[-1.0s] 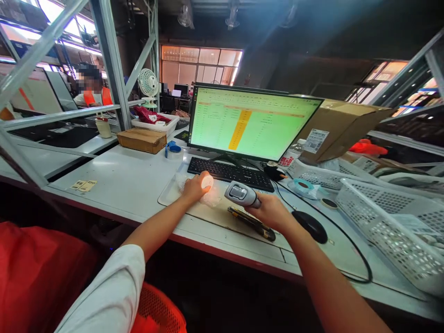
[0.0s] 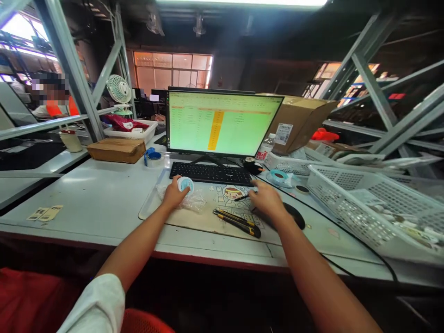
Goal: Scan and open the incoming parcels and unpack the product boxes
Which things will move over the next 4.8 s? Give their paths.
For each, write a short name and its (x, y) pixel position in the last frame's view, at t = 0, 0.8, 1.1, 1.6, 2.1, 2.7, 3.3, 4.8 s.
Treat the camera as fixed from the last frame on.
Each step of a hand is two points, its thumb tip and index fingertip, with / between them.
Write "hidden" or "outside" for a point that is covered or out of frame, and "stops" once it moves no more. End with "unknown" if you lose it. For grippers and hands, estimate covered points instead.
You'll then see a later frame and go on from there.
left hand: (188, 188)/(181, 178) (189, 188)/(183, 178) (189, 188)/(183, 179) (189, 188)/(182, 178) (189, 188)/(183, 179) (189, 188)/(183, 179) (189, 189)/(183, 179) (194, 194)/(190, 180)
right hand: (251, 190)/(249, 183) (222, 179)/(220, 173) (211, 177)/(211, 172) (211, 176)/(213, 171) (217, 174)/(221, 170) (223, 182)/(228, 173) (230, 181)/(233, 175) unknown

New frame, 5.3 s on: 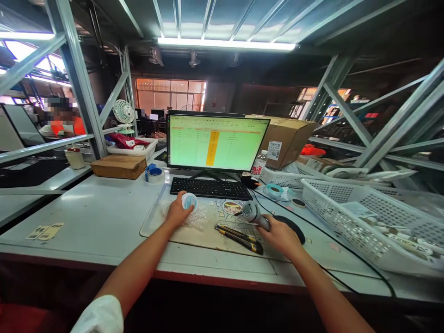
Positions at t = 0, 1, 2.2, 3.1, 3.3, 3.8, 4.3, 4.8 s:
small round white jar: (189, 202) (202, 208) (186, 211) (204, 203) (204, 203) (202, 202) (202, 201) (200, 208)
grey handheld barcode scanner: (255, 216) (279, 234) stops
left hand: (192, 205)/(186, 193) (200, 213)/(206, 200) (183, 188)/(191, 199) unknown
right hand: (259, 226)/(260, 220) (205, 205)/(197, 198) (193, 223)/(182, 208) (211, 206)/(199, 190) (212, 204)/(198, 190) (201, 207)/(201, 191) (207, 203)/(201, 193) (203, 207)/(192, 201)

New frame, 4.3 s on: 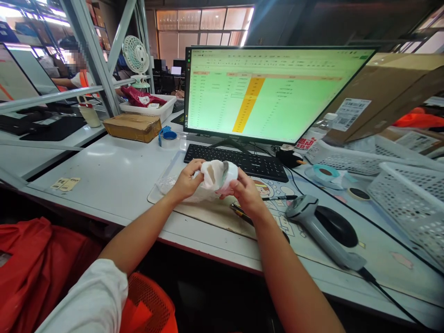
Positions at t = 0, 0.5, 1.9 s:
small round white jar: (221, 176) (216, 185) (202, 184)
left hand: (207, 172)/(207, 175) (217, 184)/(217, 173) (198, 161)/(211, 169)
right hand: (226, 181)/(220, 166) (221, 185)/(207, 174) (202, 196)/(198, 173)

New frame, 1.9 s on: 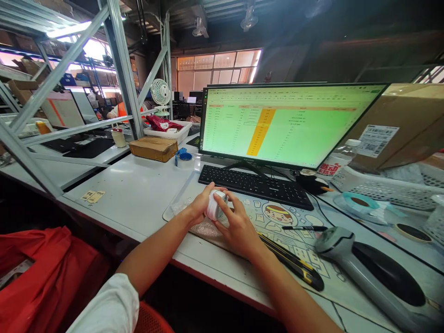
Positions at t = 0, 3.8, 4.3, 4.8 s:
right hand: (217, 218)/(214, 194) (268, 203)/(271, 194) (241, 200)/(237, 189) (150, 230)/(152, 219)

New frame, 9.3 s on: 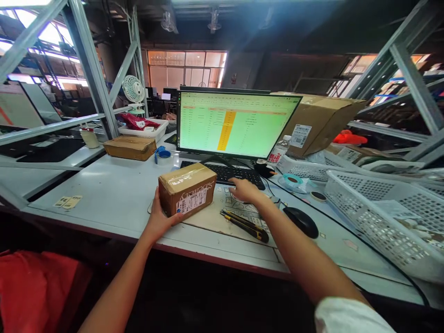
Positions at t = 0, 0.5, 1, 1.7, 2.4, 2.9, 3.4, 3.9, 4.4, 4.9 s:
yellow and black utility knife: (246, 226) (246, 212) (230, 193) (251, 218) (211, 182) (215, 200) (197, 179) (217, 188) (224, 203) (234, 219)
brown cardboard parcel with shipping label: (187, 190) (191, 200) (193, 200) (182, 187) (177, 199) (184, 199) (189, 209) (180, 201) (178, 205) (180, 202)
left hand: (181, 213)/(156, 186) (172, 219)/(168, 190) (175, 221)/(170, 195) (174, 207)/(156, 175) (194, 206)/(198, 177) (190, 209)/(188, 175) (169, 222)/(160, 179) (155, 216)/(150, 181) (177, 206)/(169, 181) (188, 201)/(176, 192)
right hand: (229, 192)/(230, 184) (234, 198)/(228, 200) (227, 195)/(220, 180) (245, 224)/(243, 200) (217, 193)/(209, 178) (224, 216)/(214, 196) (204, 187)/(191, 173) (229, 191)/(208, 190) (219, 210)/(216, 199) (188, 186)/(187, 174)

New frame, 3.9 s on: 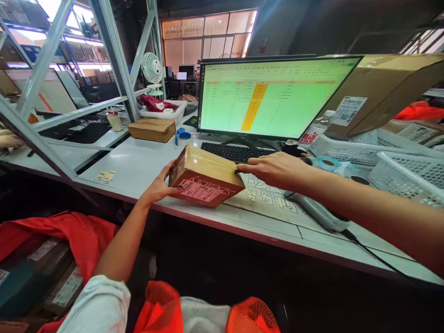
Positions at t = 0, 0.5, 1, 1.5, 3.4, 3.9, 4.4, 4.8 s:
grey handheld barcode scanner: (316, 210) (316, 210) (316, 210) (316, 210) (316, 210) (316, 210) (321, 202) (304, 194)
yellow and black utility knife: (241, 168) (247, 184) (256, 200) stops
white beauty product box: hidden hidden hidden (207, 164) hidden hidden (228, 176) (232, 174)
left hand: (183, 189)/(176, 159) (204, 180)/(197, 158) (213, 177)/(202, 169) (210, 179)/(203, 172) unknown
right hand: (256, 169)/(233, 168) (243, 190)/(239, 180) (213, 164)/(211, 154) (208, 149)/(214, 160) unknown

